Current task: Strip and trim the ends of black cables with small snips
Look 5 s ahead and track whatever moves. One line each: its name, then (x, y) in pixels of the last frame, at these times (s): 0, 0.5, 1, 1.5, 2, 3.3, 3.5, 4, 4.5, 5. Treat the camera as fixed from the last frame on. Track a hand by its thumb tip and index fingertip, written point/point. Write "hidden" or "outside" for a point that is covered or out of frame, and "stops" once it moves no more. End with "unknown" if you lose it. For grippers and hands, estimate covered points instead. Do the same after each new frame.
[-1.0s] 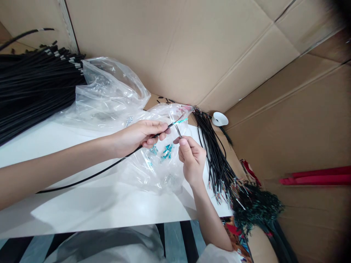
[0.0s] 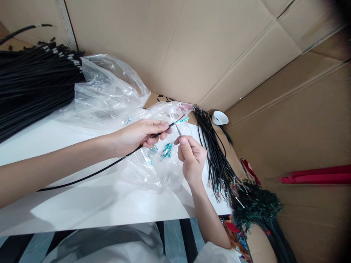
small black snips: (180, 134) (180, 135) (181, 135) (181, 136) (181, 136) (194, 156) stops
black cable with stripped ends: (111, 166) (111, 166) (111, 166) (111, 167) (111, 166) (92, 172) (180, 146) (182, 152) (81, 179) (102, 171)
left hand: (170, 126)/(164, 137) (171, 127)/(165, 137) (171, 128)/(166, 139) (171, 127)/(164, 139) (171, 128)/(164, 139) (177, 142)/(171, 151) (176, 146)/(172, 154) (176, 151)/(171, 159) (175, 139)/(173, 149) (175, 135)/(171, 145)
right hand: (181, 138)/(175, 145) (182, 138)/(176, 147) (184, 139)/(177, 147) (184, 138)/(177, 147) (182, 140)/(178, 148) (215, 133)/(198, 144) (193, 145)/(188, 153) (190, 156)/(189, 159) (185, 143)/(187, 150) (182, 143)/(177, 147)

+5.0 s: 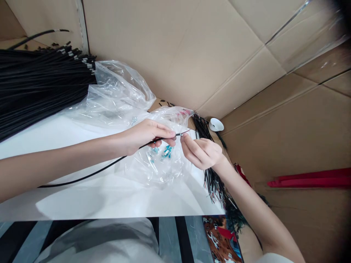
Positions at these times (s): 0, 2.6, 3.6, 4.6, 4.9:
black cable with stripped ends: (112, 164) (119, 113) (100, 119) (87, 133) (85, 128)
left hand: (179, 135)/(175, 143) (123, 83)/(116, 81) (168, 142)/(165, 144) (158, 144)/(161, 148) (150, 156)/(167, 156)
right hand: (184, 143)/(179, 147) (150, 132)/(171, 135) (183, 142)/(181, 145) (179, 145)/(177, 150) (181, 155)/(188, 163)

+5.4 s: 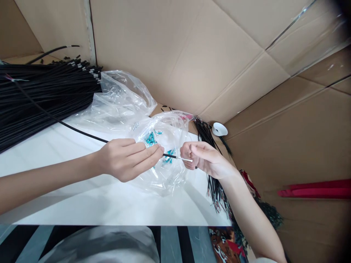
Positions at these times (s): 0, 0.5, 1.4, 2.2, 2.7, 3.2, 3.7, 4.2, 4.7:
black cable with stripped ends: (85, 134) (85, 139) (80, 147) (78, 144) (81, 155) (68, 158) (66, 157) (66, 156) (63, 156)
left hand: (147, 159)/(162, 158) (147, 167)/(166, 166) (151, 165)/(169, 160) (158, 156)/(164, 156) (166, 154)/(165, 163) (170, 158)/(167, 168) (169, 151)/(166, 164) (168, 150)/(165, 161) (167, 147)/(165, 158)
right hand: (191, 147)/(190, 161) (181, 172)/(182, 177) (182, 159)/(175, 166) (181, 158)/(175, 163) (183, 156)/(177, 161) (181, 155)/(179, 160) (215, 155)/(214, 152) (192, 166)/(191, 162) (204, 164)/(205, 163)

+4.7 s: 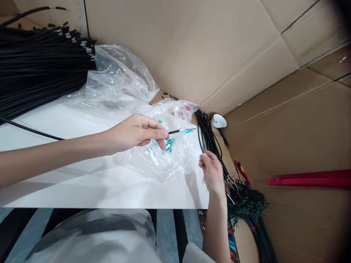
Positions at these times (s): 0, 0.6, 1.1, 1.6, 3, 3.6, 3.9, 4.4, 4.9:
small black snips: hidden (182, 143) (182, 140) (182, 140) (198, 125) (195, 127) (192, 128) (220, 134) hidden
black cable with stripped ends: (55, 137) (54, 137) (56, 137) (57, 137) (78, 82) (92, 92) (91, 93) (90, 93) (93, 97)
left hand: (171, 134)/(168, 145) (167, 127)/(165, 140) (168, 130)/(166, 138) (167, 130)/(166, 138) (173, 111)/(164, 122) (170, 115)/(162, 124) (169, 115)/(163, 125) (169, 114)/(162, 124) (168, 121)/(163, 131)
right hand: (204, 153)/(204, 152) (186, 146)/(175, 153) (187, 138)/(176, 148) (187, 139)/(177, 149) (200, 125)/(183, 140) (197, 126)/(182, 140) (193, 127)/(181, 141) (222, 135)/(212, 140) (193, 145)/(191, 141)

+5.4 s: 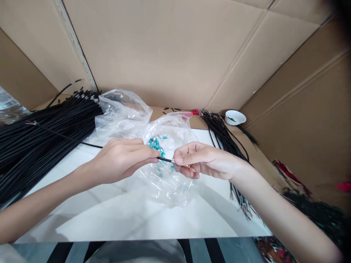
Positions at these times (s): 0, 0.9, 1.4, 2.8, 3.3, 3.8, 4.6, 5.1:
black cable with stripped ends: (90, 145) (74, 160) (73, 150) (82, 145) (60, 135) (70, 139) (71, 143) (68, 134)
left hand: (154, 162)/(156, 158) (150, 144)/(149, 153) (155, 148)/(157, 152) unknown
right hand: (172, 162)/(177, 171) (179, 154)/(174, 157) (168, 147)/(166, 142) (161, 145)/(162, 142) (159, 128)/(155, 122) (167, 125)/(166, 122) (169, 118)/(167, 126) (177, 119)/(170, 124)

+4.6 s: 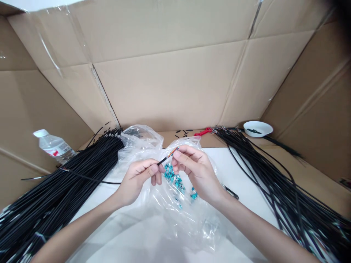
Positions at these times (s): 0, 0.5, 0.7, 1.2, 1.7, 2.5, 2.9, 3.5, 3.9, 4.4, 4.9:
black cable with stripped ends: (101, 182) (100, 176) (100, 176) (98, 176) (99, 179) (95, 180) (96, 181) (96, 177) (94, 175) (94, 177) (92, 178)
left hand: (159, 165)/(164, 174) (154, 168)/(162, 168) (153, 168)/(162, 167) (149, 166)/(158, 163) (154, 165)/(156, 173) (151, 165)/(153, 172) (152, 163)/(153, 173) (153, 165)/(155, 175) (150, 164)/(156, 170) (152, 169)/(159, 171) (153, 169)/(160, 169)
right hand: (173, 151)/(174, 157) (179, 153)/(174, 157) (180, 157)/(178, 154) (174, 161)/(175, 162) (180, 163)/(176, 162) (175, 152)/(177, 160) (177, 152)/(179, 153) (176, 156)/(180, 167) (175, 155)/(178, 163) (180, 155)/(182, 160) (178, 161)/(177, 173)

